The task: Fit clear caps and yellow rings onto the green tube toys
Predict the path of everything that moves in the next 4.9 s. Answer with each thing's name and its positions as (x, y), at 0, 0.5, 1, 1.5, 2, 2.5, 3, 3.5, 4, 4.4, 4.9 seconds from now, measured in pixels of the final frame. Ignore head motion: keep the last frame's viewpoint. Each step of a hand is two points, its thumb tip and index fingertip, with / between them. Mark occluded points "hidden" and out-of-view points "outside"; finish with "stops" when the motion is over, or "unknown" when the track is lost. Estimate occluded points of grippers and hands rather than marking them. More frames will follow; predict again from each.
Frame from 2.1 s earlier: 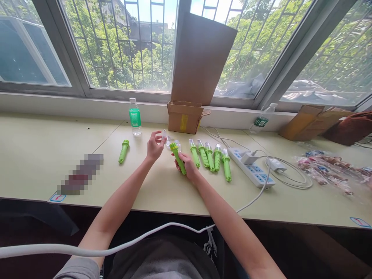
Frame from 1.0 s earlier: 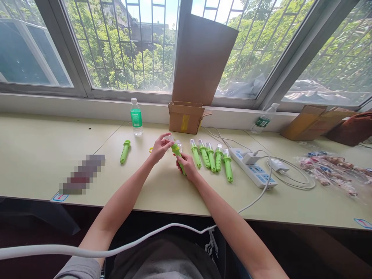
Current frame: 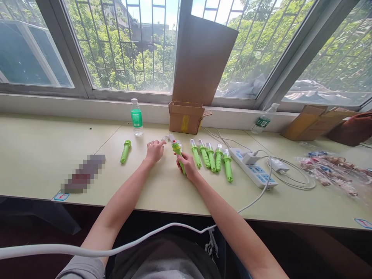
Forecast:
clear plastic cap: (162, 142) (150, 134) (158, 138) (162, 140) (163, 141) (162, 140) (163, 141) (166, 141) (167, 141) (167, 144) (161, 149)
small red-tipped insert: (174, 142) (172, 143) (166, 147) (168, 145) hidden hidden hidden hidden hidden hidden hidden
left hand: (163, 148)/(166, 145) (150, 132)/(150, 131) (163, 136)/(161, 136) (168, 139)/(163, 137) (168, 139)/(164, 137) (168, 140)/(164, 137) (169, 140)/(165, 138) (171, 140)/(166, 138) (170, 139)/(168, 140) (167, 137)/(168, 138) (157, 133)/(158, 138)
right hand: (177, 155)/(174, 154) (176, 157)/(173, 157) (171, 162)/(173, 157) (174, 158)/(174, 155) (174, 160)/(175, 156) (173, 160)/(176, 157) (172, 160)/(177, 157) (173, 159)/(177, 155) (176, 157)/(177, 161) (175, 158)/(176, 158) (172, 161)/(173, 158)

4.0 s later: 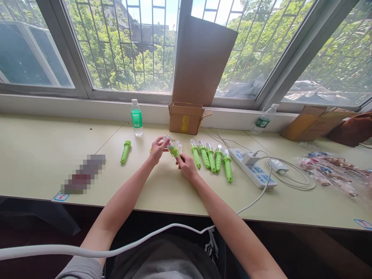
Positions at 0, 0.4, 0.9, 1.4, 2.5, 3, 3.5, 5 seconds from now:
green tube toy: (177, 156) (176, 154) (172, 158) (170, 158) (170, 159) (172, 165) (169, 159) (170, 166)
clear plastic cap: (167, 142) (167, 144) (161, 149) (158, 151) (157, 149) (159, 150) (157, 149) (156, 148)
left hand: (170, 140)/(168, 140) (167, 138)/(168, 138) (157, 133)/(158, 139) (147, 132)/(153, 140) (147, 130)/(154, 139) (149, 129)/(156, 138) (149, 130)/(154, 141) (149, 128)/(159, 136)
right hand: (176, 157)/(177, 162) (175, 158)/(176, 158) (172, 162)/(173, 159) (170, 164)/(170, 161) (169, 163)/(171, 167) (170, 161)/(170, 168) (168, 163)/(171, 169) (170, 160)/(166, 167)

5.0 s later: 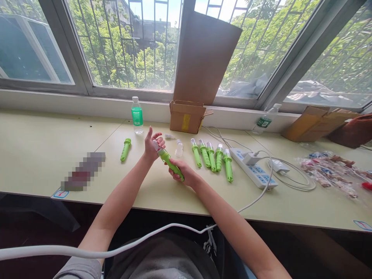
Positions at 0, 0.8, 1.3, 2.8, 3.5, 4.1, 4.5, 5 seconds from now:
green tube toy: (171, 164) (169, 159) (171, 165) (169, 159) (187, 148) (192, 146) (188, 143) (184, 145)
clear plastic cap: (157, 146) (159, 149) (158, 149) (157, 147) (182, 130) (190, 132) (184, 127) (175, 129)
left hand: (150, 126)/(160, 135) (150, 128)/(155, 139) (151, 126)/(157, 138) (148, 127)/(157, 138) (170, 140)/(165, 145) (176, 152)/(171, 151) (175, 150)/(173, 150) (179, 148)/(176, 140)
right hand: (171, 159)/(166, 165) (167, 163)/(167, 165) (169, 161)/(169, 168) (166, 162)/(171, 169) (188, 153)/(190, 144) (193, 150)/(195, 144) (189, 151)/(193, 142) (187, 153)/(186, 144)

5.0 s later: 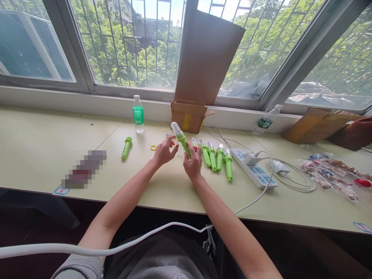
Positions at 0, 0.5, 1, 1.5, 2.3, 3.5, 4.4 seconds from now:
green tube toy: (184, 144) (191, 147) (190, 151) stops
clear plastic cap: (176, 128) (189, 132) (188, 144) stops
yellow ring: (153, 148) (153, 148) (153, 148) (153, 148) (163, 146) (172, 149) (171, 150)
left hand: (180, 148)/(177, 139) (172, 150)/(172, 145) (171, 154)/(170, 149) (170, 153)/(167, 150) (174, 156)/(175, 152) (174, 152)/(175, 149) (172, 155)/(172, 149)
right hand: (187, 152)/(187, 143) (190, 153)/(192, 143) (192, 159)/(186, 156) (188, 159)/(187, 157) (186, 158)/(186, 157) (185, 158)/(185, 156) (178, 159)/(174, 156)

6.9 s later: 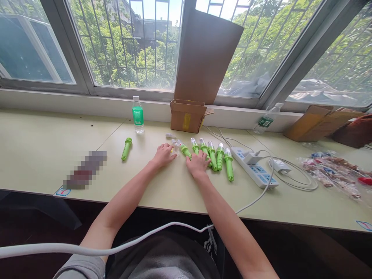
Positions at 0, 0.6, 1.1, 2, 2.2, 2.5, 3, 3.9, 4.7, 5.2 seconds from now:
green tube toy with clear cap: (195, 149) (193, 148) (192, 148) (182, 139) (181, 140) (186, 138) (193, 146) (191, 149) (189, 152) (189, 152)
green tube toy with clear cap: (205, 151) (205, 151) (205, 151) (205, 151) (205, 151) (205, 151) (205, 151) (205, 151) (202, 147) (197, 149)
green tube toy with clear cap: (213, 157) (213, 157) (213, 157) (213, 157) (213, 157) (213, 157) (213, 157) (213, 157) (213, 157) (208, 150)
right hand: (188, 156)/(191, 158) (188, 155)/(191, 156) (192, 154)/(190, 156) (192, 155)/(189, 143) (192, 155)/(190, 145) (191, 154)/(193, 142) (196, 159)/(195, 151) (192, 155)/(193, 156) (200, 153)/(201, 153) (201, 158)/(202, 157)

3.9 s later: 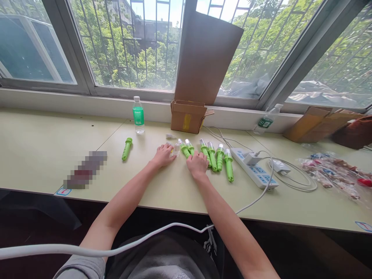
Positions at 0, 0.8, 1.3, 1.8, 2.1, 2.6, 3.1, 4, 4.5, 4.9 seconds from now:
green tube toy with clear cap: (206, 153) (202, 148) (197, 150) (196, 142) (196, 138) (198, 137) (200, 145) (195, 149) stops
green tube toy with clear cap: (213, 157) (213, 157) (209, 150) (211, 157) (212, 162) stops
right hand: (192, 156)/(193, 156) (200, 154)/(201, 153) (201, 159)/(202, 158) (203, 157)/(204, 151) (201, 153)/(203, 148) (198, 150)/(202, 147) (199, 155)/(202, 150) (197, 157)/(197, 157) stops

